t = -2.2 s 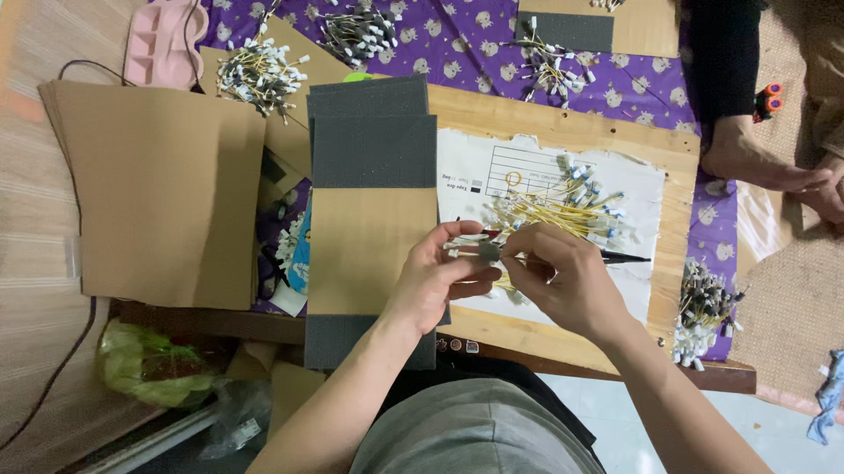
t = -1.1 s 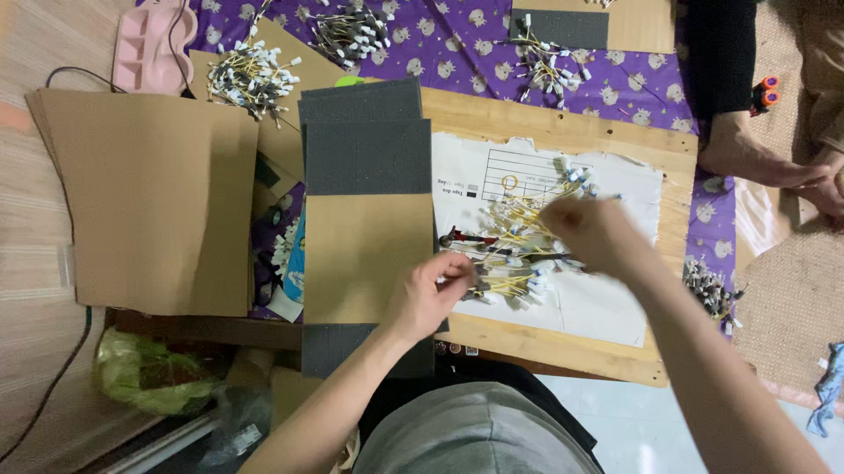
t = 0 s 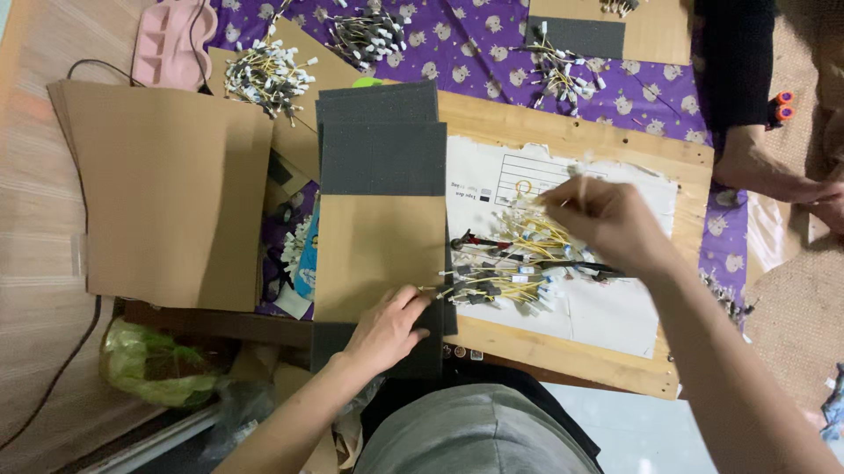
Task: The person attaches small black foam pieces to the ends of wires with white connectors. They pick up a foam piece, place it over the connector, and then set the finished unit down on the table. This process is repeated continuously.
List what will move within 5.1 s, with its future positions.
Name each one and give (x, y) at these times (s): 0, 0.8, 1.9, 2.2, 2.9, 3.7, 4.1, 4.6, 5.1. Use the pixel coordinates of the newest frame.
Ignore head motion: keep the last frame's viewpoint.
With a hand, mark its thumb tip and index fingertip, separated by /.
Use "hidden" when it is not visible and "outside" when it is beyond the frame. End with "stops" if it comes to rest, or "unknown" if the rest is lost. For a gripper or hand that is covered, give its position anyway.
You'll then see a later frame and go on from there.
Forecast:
yellow wire with white connectors: (549, 201) (483, 228) (496, 246) (494, 247) (493, 253) (493, 278) (498, 273) hidden hidden
small black foam piece: hidden (443, 280) (486, 254) (489, 248) (496, 251) (490, 277) (476, 271) hidden hidden
yellow wire with white connectors: hidden hidden hidden (523, 227) (533, 245) (516, 254) (505, 245) (493, 234) (497, 238)
yellow wire with white connectors: hidden hidden (529, 222) (553, 219) (565, 239) (545, 248) hidden hidden hidden
left hand: (425, 336)/(427, 301) (435, 279)/(428, 263) (481, 248)/(485, 260) (448, 242)/(490, 267) (481, 257)/(480, 230) (498, 290)/(496, 270) (472, 278)/(474, 269) (348, 316)/(346, 300) (333, 345)/(326, 325)
right hand: (553, 215)/(547, 208) (483, 245)/(482, 236) (503, 255)/(511, 247) (510, 245)/(516, 240) (515, 261)/(520, 262) (508, 273)/(508, 288) (621, 209)/(604, 190) (487, 234)/(492, 229) (501, 244)/(503, 236)

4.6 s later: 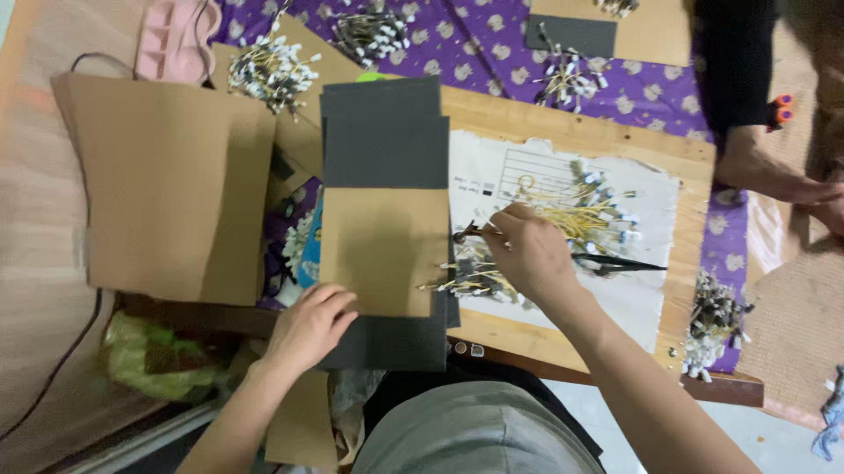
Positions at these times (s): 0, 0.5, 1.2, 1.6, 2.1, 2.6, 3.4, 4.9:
yellow wire with white connectors: (493, 233) (497, 237) (497, 239) (497, 242) (496, 242) (494, 246) (492, 253) (500, 261)
yellow wire with white connectors: hidden hidden hidden (527, 227) (530, 220) (526, 230) (545, 241) hidden
left hand: (351, 316)/(349, 300) (336, 345)/(329, 325) (436, 333)/(441, 291) (434, 337)/(427, 316) (464, 263)/(461, 254) (476, 262)/(476, 258) (447, 223)/(492, 242) (483, 274)/(488, 261)
right hand: (487, 232)/(492, 228) (501, 242)/(503, 235) (498, 243)/(500, 236) (500, 250)/(501, 239) (506, 252)/(508, 241) (503, 253)/(504, 242) (512, 260)/(513, 253) (537, 227)/(550, 201)

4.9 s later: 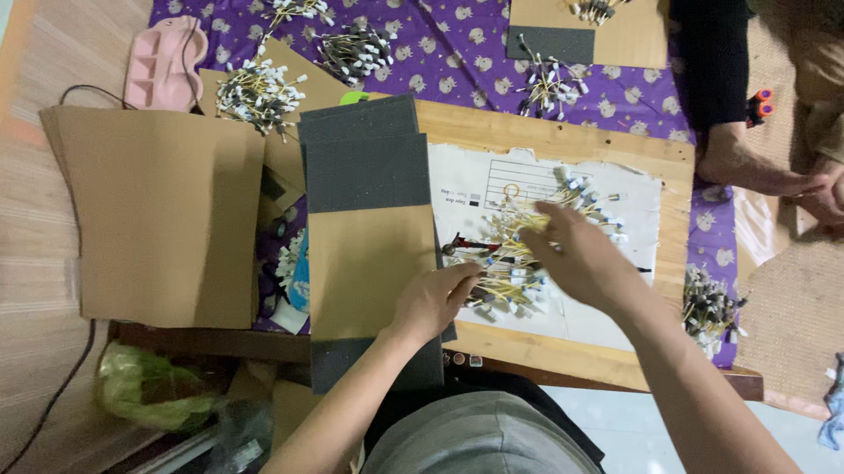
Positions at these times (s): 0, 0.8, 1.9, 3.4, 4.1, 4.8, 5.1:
yellow wire with white connectors: hidden (484, 245) (483, 245) (483, 271) (494, 292) hidden hidden
small black foam piece: hidden hidden (478, 252) (483, 267) (488, 292) hidden hidden
left hand: (474, 282)/(478, 269) (433, 367)/(435, 344) (468, 261)/(470, 259) (453, 248)/(466, 230) (485, 306)/(484, 271) (423, 334)/(423, 322) (417, 358)/(423, 336)
right hand: (524, 234)/(537, 206) (491, 257)/(480, 238) (497, 262)/(479, 210) (508, 284)/(503, 271) (506, 307)/(506, 307) (562, 205)/(561, 200) (581, 160)/(585, 158)

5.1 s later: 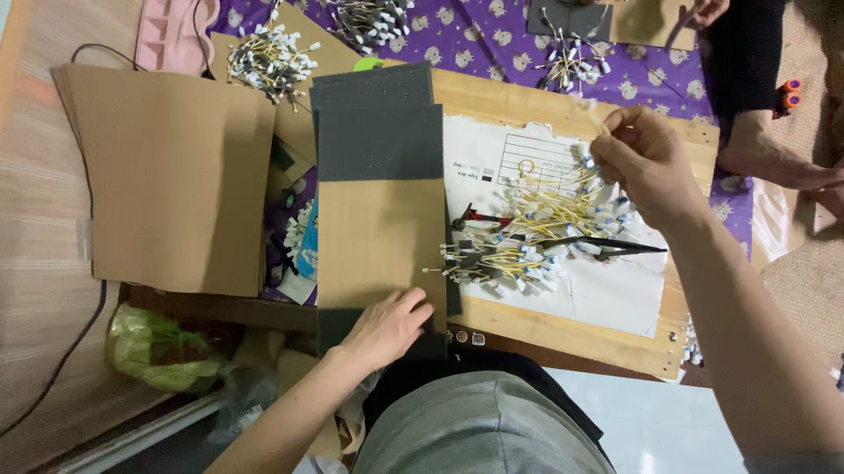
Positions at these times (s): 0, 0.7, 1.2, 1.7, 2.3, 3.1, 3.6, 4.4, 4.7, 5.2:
yellow wire with white connectors: (603, 128) (514, 195) (503, 208) (494, 220) (490, 224) (493, 225) (490, 224) (481, 229) (480, 242) (491, 256)
small black foam piece: hidden (418, 313) (428, 310) (446, 280) (484, 236) (485, 231) (492, 220) (489, 225) (487, 241) (468, 249)
yellow wire with white connectors: hidden hidden hidden hidden hidden hidden (525, 209) (518, 219) (516, 223) (505, 221)
yellow wire with white connectors: hidden hidden hidden hidden hidden hidden (545, 201) (537, 212) (532, 216) (523, 213)
left hand: (419, 333)/(426, 312) (430, 320)/(409, 308) (439, 314)/(412, 303) (452, 290)/(431, 286) (475, 247)/(474, 248) (484, 229)/(485, 243) (454, 198)/(489, 211) (473, 235)/(468, 177) (491, 254)/(483, 193) (461, 263)/(465, 252)
right hand: (601, 139)/(605, 137) (512, 213)/(512, 211) (497, 213)/(503, 207) (496, 230)/(502, 217) (499, 229)/(505, 223) (501, 227)/(507, 225) (512, 224)/(513, 228) (507, 230)/(508, 241) (505, 236)/(509, 252) (564, 193)/(555, 185)

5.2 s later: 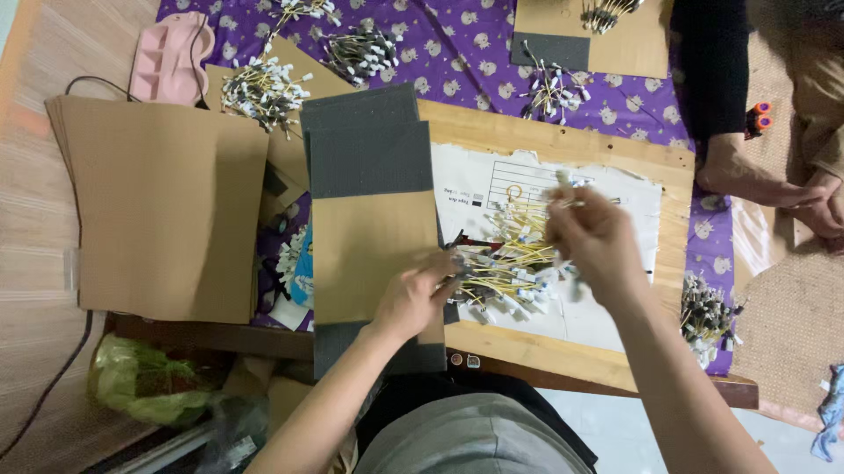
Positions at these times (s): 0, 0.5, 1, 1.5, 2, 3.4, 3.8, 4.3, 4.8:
yellow wire with white connectors: (494, 238) (485, 236) (485, 241) (489, 241) (488, 241) (473, 247) (476, 258) (465, 266) hidden
small black foam piece: hidden hidden (414, 329) (482, 249) (480, 248) (478, 244) (481, 258) (445, 262) hidden
yellow wire with white connectors: (510, 230) (503, 227) (511, 241) (517, 239) (517, 239) (511, 245) (520, 244) (499, 239) (479, 235)
left hand: (454, 280)/(458, 269) (404, 340)/(415, 321) (425, 337)/(415, 324) (475, 261)/(473, 256) (475, 245)/(474, 252) (438, 223)/(457, 211) (480, 267)/(475, 229) (438, 278)/(442, 263) (393, 342)/(397, 327)
right hand: (549, 210)/(541, 203) (483, 236)/(486, 229) (488, 247)/(493, 239) (494, 247)/(495, 236) (495, 250)/(498, 238) (498, 253)/(506, 245) (498, 262)/(498, 265) (539, 222)/(535, 197) (483, 239)/(482, 228)

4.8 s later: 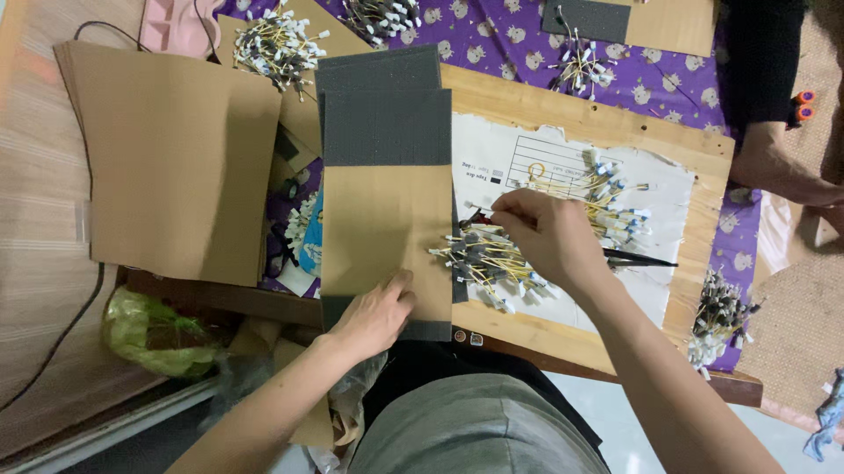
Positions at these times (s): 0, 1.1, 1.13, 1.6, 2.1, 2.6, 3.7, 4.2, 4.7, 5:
yellow wire with white connectors: (497, 215) (498, 223) (499, 223) (503, 225) (497, 235) (499, 234) (514, 244) hidden hidden hidden
small bunch of yellow wires: hidden hidden hidden hidden hidden hidden hidden hidden (561, 144) (525, 202)
left hand: (400, 319)/(405, 304) (486, 244)/(474, 246) (486, 244)/(474, 246) (488, 234)/(479, 244) (451, 214)/(496, 226) (491, 243)/(477, 193) (490, 255)/(500, 240) (392, 287)/(395, 272) (383, 327)/(389, 305) (386, 325)/(396, 301)
right hand: (501, 219)/(501, 207) (505, 232)/(501, 218) (505, 232)/(501, 218) (508, 232)/(502, 215) (520, 240)/(520, 230) (521, 238)/(523, 233) (580, 194)/(577, 184) (569, 197)/(567, 191) (559, 168)/(560, 174) (517, 220)/(518, 221)

